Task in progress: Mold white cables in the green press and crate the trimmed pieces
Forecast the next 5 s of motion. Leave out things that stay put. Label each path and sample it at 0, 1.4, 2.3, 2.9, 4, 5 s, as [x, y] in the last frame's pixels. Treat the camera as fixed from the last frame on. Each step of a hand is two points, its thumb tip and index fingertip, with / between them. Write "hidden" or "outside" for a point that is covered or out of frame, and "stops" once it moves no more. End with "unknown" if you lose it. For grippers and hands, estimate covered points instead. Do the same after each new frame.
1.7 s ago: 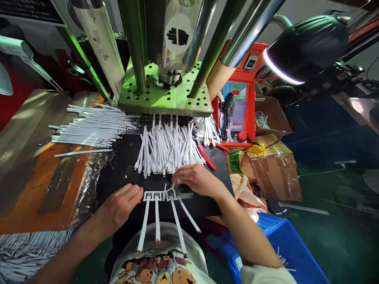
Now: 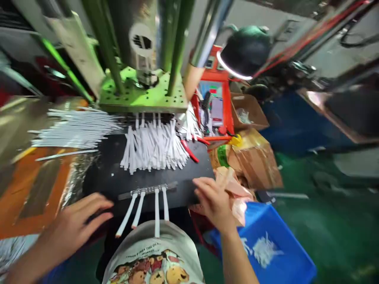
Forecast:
white flat cable: hidden hidden [48, 240] [145, 221] [138, 218] [138, 218]
white flat cable: hidden hidden hidden [151, 212] [148, 200] [148, 200]
white flat cable: hidden hidden hidden hidden [34, 231] [130, 216]
white flat cable: hidden hidden hidden hidden [187, 188] [173, 206]
left hand: [110, 214]/[119, 201] [68, 163]/[77, 165] [104, 198]/[104, 197] [138, 197]/[141, 198] [92, 177]/[94, 167] [127, 197]/[134, 194]
right hand: [199, 189]/[193, 179] [67, 142]/[71, 128] [143, 178]/[141, 180] [155, 195]/[147, 196] [163, 190]/[159, 190] [162, 180]/[154, 180]

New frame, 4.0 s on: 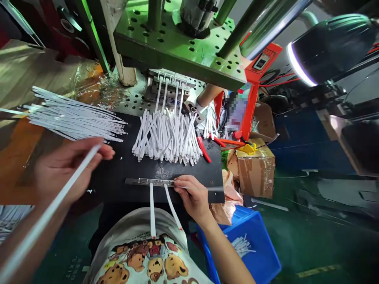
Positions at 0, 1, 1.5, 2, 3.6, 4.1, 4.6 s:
metal fixture bar: [153, 182] [163, 182] [158, 183] [158, 183] hidden hidden hidden
metal fixture bar: [172, 79] [172, 79] [175, 80] [178, 82] [167, 187] stops
white flat cable: [50, 211] [144, 207] [144, 188] [144, 188] hidden hidden hidden
white flat cable: [200, 189] [184, 204] [174, 194] [174, 194] hidden hidden hidden
white plastic runner: hidden hidden hidden [175, 82] [166, 185] stops
left hand: [111, 160]/[115, 149] [140, 186]/[148, 185] [167, 71]/[166, 64] [164, 88]/[169, 82] unknown
right hand: [177, 186]/[173, 185] [179, 176]/[170, 174] unknown

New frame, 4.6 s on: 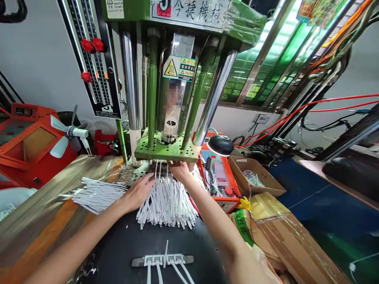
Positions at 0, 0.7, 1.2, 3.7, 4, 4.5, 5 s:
white flat cable: [149, 274] [149, 274] [149, 274] [149, 274] outside hidden hidden
white flat cable: [179, 273] [179, 273] [179, 273] [179, 273] [181, 282] hidden hidden
left hand: [146, 189]/[155, 181] [95, 269]/[119, 245] [99, 269]/[119, 245] unknown
right hand: [170, 169]/[169, 164] [212, 274]/[201, 248] [214, 274]/[201, 247] [242, 270]/[238, 258] [183, 260]/[171, 250] [172, 198]/[175, 198] [136, 191]/[132, 192]

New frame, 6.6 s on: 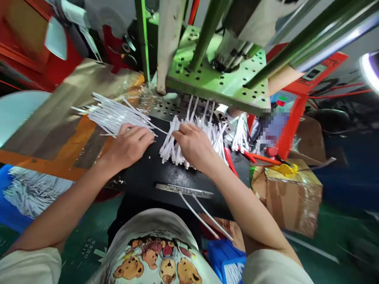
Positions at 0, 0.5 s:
left hand: [149, 140]/[149, 141] [156, 159]/[161, 149]
right hand: [180, 140]/[175, 143] [203, 200]/[199, 198]

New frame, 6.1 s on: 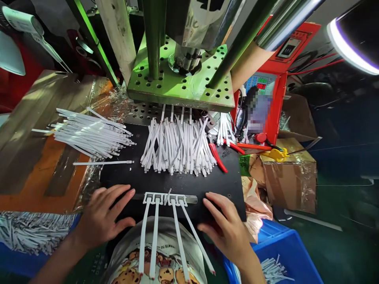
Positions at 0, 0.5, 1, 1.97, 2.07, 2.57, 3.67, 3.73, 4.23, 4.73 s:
metal fixture bar: [166, 198] [171, 200] [165, 201] [165, 201] [165, 201] [165, 201] [165, 201] [165, 201] [164, 201] [158, 204]
white flat cable: hidden hidden hidden hidden hidden hidden [65, 257] [92, 250] [162, 233] [164, 227]
white flat cable: hidden hidden hidden hidden hidden hidden [178, 184] [210, 185] [189, 221] [182, 233]
white plastic runner: [168, 196] [163, 180] [180, 185] hidden hidden hidden hidden hidden hidden hidden
left hand: [131, 208]/[135, 190] [136, 196]/[143, 201] [152, 173]/[166, 166] [100, 211]/[84, 223] [104, 211]/[98, 214] [164, 189]/[163, 192] [118, 186]/[124, 181] [131, 192]/[137, 189] [156, 203]/[160, 202] [124, 178]/[129, 172]
right hand: [201, 217]/[201, 197] [188, 159]/[172, 159] [201, 162]/[193, 160] [302, 231]/[303, 225] [281, 220]/[282, 211] [190, 190]/[188, 195] [181, 192]/[171, 192] [184, 200]/[176, 200] [176, 208]/[167, 203] [142, 158]/[136, 157]

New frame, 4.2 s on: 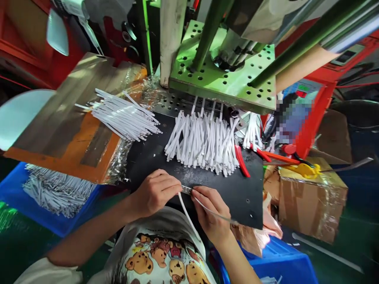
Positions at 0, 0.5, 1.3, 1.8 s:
white flat cable: [213, 213] [207, 222] stops
white flat cable: hidden hidden [132, 152] [151, 215]
white flat cable: hidden hidden [246, 219] [221, 239]
left hand: [178, 190]/[183, 190] [152, 162]/[157, 156] [136, 139]/[138, 137] [171, 187]/[177, 187]
right hand: [196, 199]/[190, 193] [173, 146]/[165, 144] [210, 201]/[205, 200] [205, 202]/[199, 198]

